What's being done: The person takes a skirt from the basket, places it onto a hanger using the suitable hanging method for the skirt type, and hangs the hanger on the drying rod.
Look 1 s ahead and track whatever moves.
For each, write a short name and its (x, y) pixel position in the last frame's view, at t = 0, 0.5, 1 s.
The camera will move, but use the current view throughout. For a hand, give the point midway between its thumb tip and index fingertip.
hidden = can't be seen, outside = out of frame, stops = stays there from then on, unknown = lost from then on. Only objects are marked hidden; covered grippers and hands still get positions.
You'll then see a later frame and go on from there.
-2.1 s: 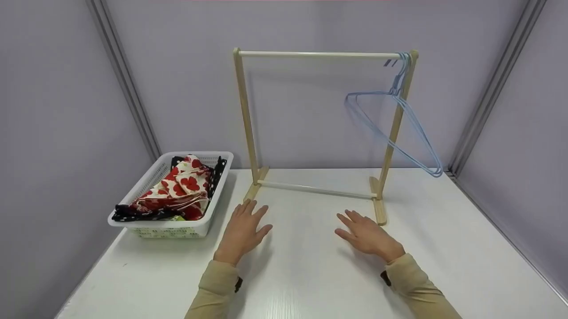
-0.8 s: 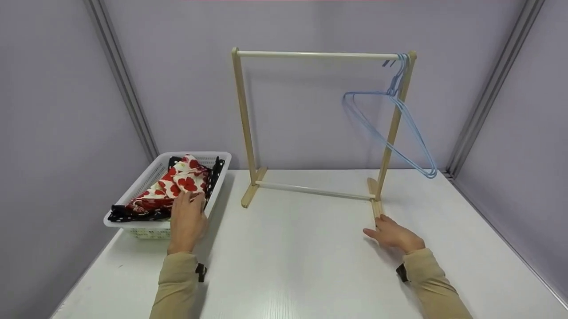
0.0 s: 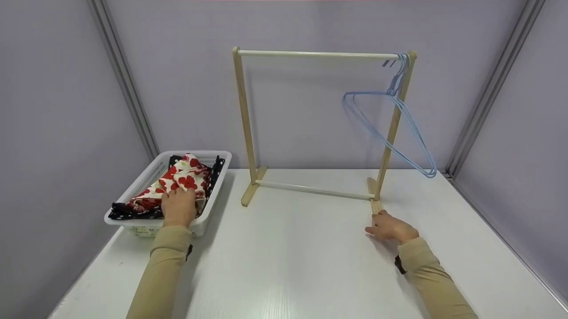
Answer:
white skirt with red flowers: (177, 183) (182, 182) (199, 175)
left hand: (188, 200) (174, 186) (180, 160)

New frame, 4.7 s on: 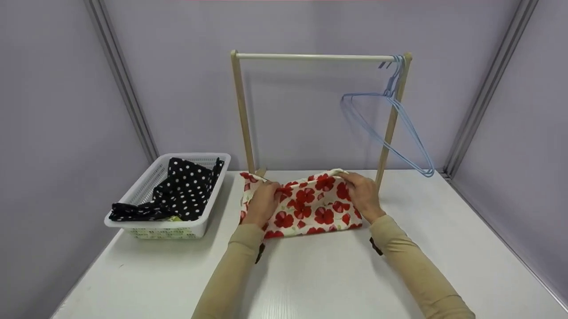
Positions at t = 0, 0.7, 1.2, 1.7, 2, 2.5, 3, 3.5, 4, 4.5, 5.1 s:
white skirt with red flowers: (302, 206) (316, 215) (313, 221) (308, 222) (311, 212) (309, 223) (308, 221) (309, 215) stops
left hand: (280, 193) (278, 211) (267, 215) (263, 228) (263, 205) (265, 208) (269, 204) (260, 220) (261, 204) (261, 214) (275, 227)
right hand: (341, 178) (355, 189) (347, 207) (339, 195) (346, 171) (336, 211) (332, 217) (334, 210) (323, 218) (320, 222) (317, 222)

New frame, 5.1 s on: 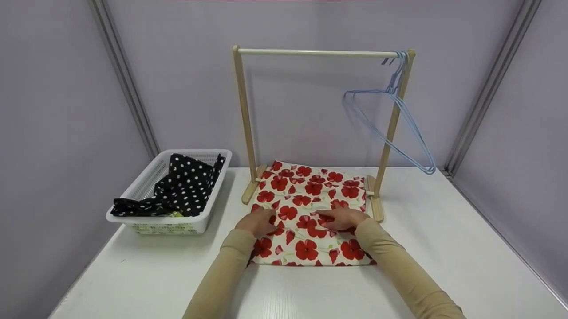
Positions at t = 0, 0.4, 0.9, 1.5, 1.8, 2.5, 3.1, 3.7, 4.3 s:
left hand: (276, 224) (273, 226) (285, 236) stops
right hand: (318, 219) (323, 221) (331, 219) (339, 206) (340, 198) (363, 165) (388, 136) (412, 129) (422, 132)

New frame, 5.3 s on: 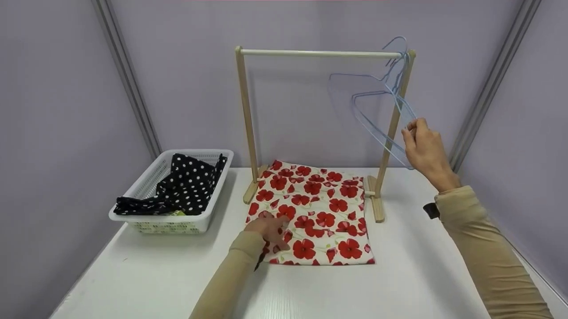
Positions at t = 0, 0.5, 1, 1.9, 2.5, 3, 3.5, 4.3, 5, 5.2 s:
light blue wire hanger: (383, 108) (378, 107) (361, 140) (356, 190) (370, 203) (374, 202) (377, 204) (379, 206) (377, 204) (378, 201)
left hand: (287, 236) (287, 234) (287, 233) (287, 234) (287, 236) (287, 235) (287, 237) (344, 252) (342, 243) (340, 227)
right hand: (405, 129) (400, 132) (381, 162) (361, 189) (371, 189) (377, 187) (374, 188) (381, 182) stops

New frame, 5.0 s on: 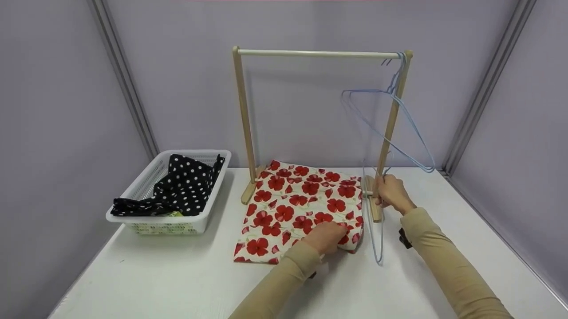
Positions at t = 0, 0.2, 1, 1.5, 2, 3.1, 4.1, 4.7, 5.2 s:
white skirt with red flowers: (304, 211) (304, 207) (288, 198) (286, 197) (299, 203) (302, 210) stops
light blue wire hanger: (375, 204) (375, 201) (375, 196) (360, 198) (354, 203) (347, 205) (329, 203) (319, 202) (301, 202)
left hand: (340, 243) (338, 227) (306, 186) (304, 188) (336, 216) (349, 225) (329, 182) (319, 176) (306, 178)
right hand: (376, 183) (376, 182) (377, 178) (362, 176) (351, 179) (346, 182) (338, 224) (334, 226) (334, 227)

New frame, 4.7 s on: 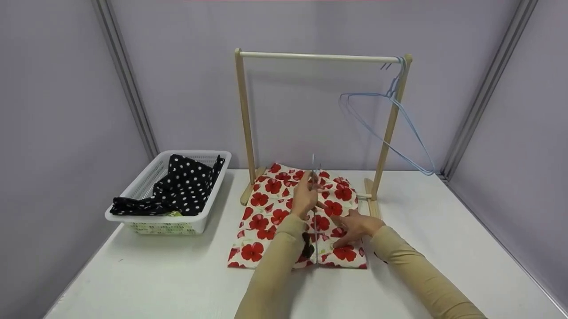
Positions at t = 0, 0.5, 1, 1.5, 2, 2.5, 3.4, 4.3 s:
white skirt with red flowers: (298, 215) (300, 217) (301, 218) (300, 217) (301, 217) (316, 204) (311, 203) (326, 179)
light blue wire hanger: (316, 206) (298, 206) (303, 207) (301, 206) (303, 206) (307, 187) (323, 167) (340, 146)
left hand: (316, 181) (304, 182) (307, 184) (304, 181) (307, 182) (308, 162) (309, 175) (329, 203)
right hand: (331, 231) (331, 232) (331, 232) (331, 232) (323, 235) (303, 222) (322, 202) (336, 175)

